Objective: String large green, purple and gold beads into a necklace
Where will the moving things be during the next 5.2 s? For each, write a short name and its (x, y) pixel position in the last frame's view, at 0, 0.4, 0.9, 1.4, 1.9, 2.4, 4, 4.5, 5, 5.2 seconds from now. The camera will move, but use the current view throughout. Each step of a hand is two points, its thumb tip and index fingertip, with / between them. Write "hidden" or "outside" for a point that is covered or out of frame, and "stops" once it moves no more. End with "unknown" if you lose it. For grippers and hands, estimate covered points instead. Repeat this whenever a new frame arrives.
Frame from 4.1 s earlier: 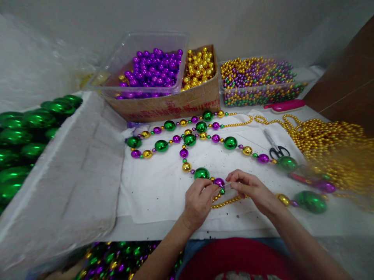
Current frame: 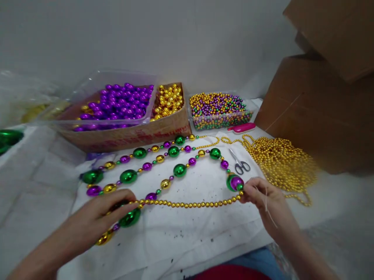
large green, purple and gold bead necklace: (169, 183) (172, 187) (175, 181) (170, 208) (168, 211) (168, 211) (168, 211) (171, 208) (169, 212) (170, 212)
black-handled scissors: (239, 163) (239, 163) (239, 163) (240, 163) (250, 241) (252, 241) (241, 169) stops
red lighter: (263, 189) (263, 189) (263, 189) (263, 189) (263, 189) (263, 189) (263, 189) (263, 189) (262, 187) (241, 204)
left hand: (147, 207)/(146, 206) (241, 216)/(245, 209) (231, 203)/(231, 207) (215, 201)/(215, 211) (215, 208)/(216, 218) (217, 211)/(219, 222) (226, 213)/(227, 223) (226, 226)/(226, 215) (213, 232)/(211, 213) (213, 230)/(211, 209)
right hand: (244, 186)/(246, 192) (242, 207)/(240, 212) (236, 182)/(234, 186) (244, 167)/(242, 161) (257, 260)/(248, 251) (249, 258)/(239, 245) (227, 206)/(214, 207) (297, 213)/(295, 211) (264, 193)/(260, 189) (243, 212)/(239, 208)

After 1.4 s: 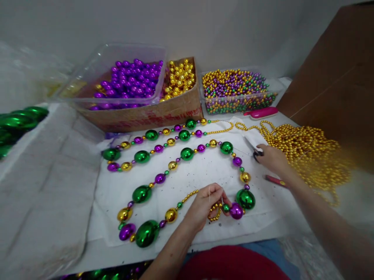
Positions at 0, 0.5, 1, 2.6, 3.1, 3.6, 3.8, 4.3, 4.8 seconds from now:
large green, purple and gold bead necklace: (178, 191) (176, 193) (177, 192) (177, 193) (179, 190) (178, 193) (178, 194) (175, 194) (168, 197)
black-handled scissors: (255, 151) (260, 232) (262, 233) (255, 158) stops
red lighter: (275, 180) (275, 180) (275, 180) (275, 180) (275, 180) (277, 179) (252, 195) (232, 197) (232, 204)
left hand: (225, 189)/(224, 198) (225, 196)/(225, 205) (227, 199)/(227, 209) (237, 202)/(236, 212) (235, 215)/(236, 203) (220, 217)/(219, 199) (221, 216)/(220, 195) (209, 214)/(212, 208) (204, 203)/(210, 197)
right hand: (259, 156)/(257, 150) (266, 252)/(255, 239) (257, 248)/(247, 233) (237, 195)/(223, 194) (315, 210)/(312, 208) (279, 185)/(275, 181) (254, 202)/(250, 198) (222, 202)/(223, 191) (228, 214)/(227, 205)

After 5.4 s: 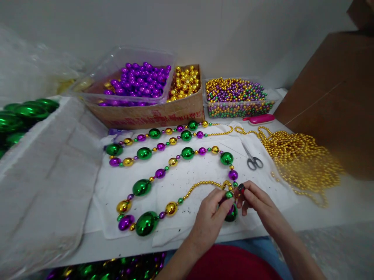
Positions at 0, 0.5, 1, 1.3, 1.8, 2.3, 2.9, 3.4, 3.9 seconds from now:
large green, purple and gold bead necklace: (178, 187) (182, 187) (182, 186) (182, 187) (182, 187) (182, 186) (168, 191) (166, 194) (187, 164)
red lighter: (241, 192) (254, 193) (246, 194) (245, 195) (244, 194) hidden hidden hidden (282, 209)
left hand: (233, 199)/(234, 207) (231, 192)/(242, 198) (241, 200)/(242, 211) (240, 200)/(242, 210) (240, 200)/(241, 210) (232, 195)/(238, 198) (229, 196)/(231, 194) (228, 198)/(227, 199) (182, 168)/(183, 172)
right hand: (244, 190)/(239, 197) (257, 184)/(248, 200) (249, 189)/(248, 194) (246, 189)/(247, 193) (244, 189)/(246, 192) (263, 181)/(262, 178) (244, 178)/(241, 183) (205, 184)/(218, 187) (257, 67)/(262, 74)

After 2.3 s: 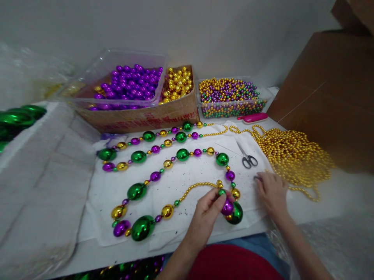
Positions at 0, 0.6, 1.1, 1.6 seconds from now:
large green, purple and gold bead necklace: (175, 189) (161, 195) (159, 198) (176, 167)
left hand: (225, 196)/(232, 198) (222, 196)/(224, 195) (221, 198)/(221, 200) (173, 171)/(174, 175)
right hand: (257, 180)/(256, 176) (235, 179)/(233, 184) (198, 186)/(211, 188) (238, 70)/(242, 78)

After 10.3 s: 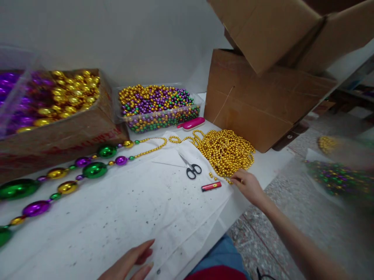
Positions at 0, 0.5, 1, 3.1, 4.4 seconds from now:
strand of small gold beads: (235, 181) (241, 184) hidden hidden (188, 253)
right hand: (233, 180)/(232, 183) (209, 172)/(206, 174) (227, 178)/(229, 181) (171, 270)/(190, 273) (135, 228)/(126, 212)

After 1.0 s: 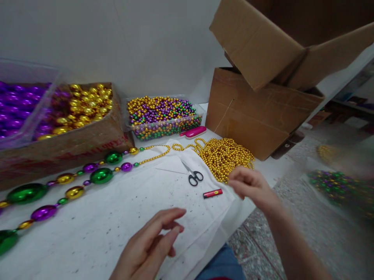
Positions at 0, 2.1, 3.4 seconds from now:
right hand: (229, 182)/(230, 185) (179, 265)/(196, 268) (139, 234)/(130, 217)

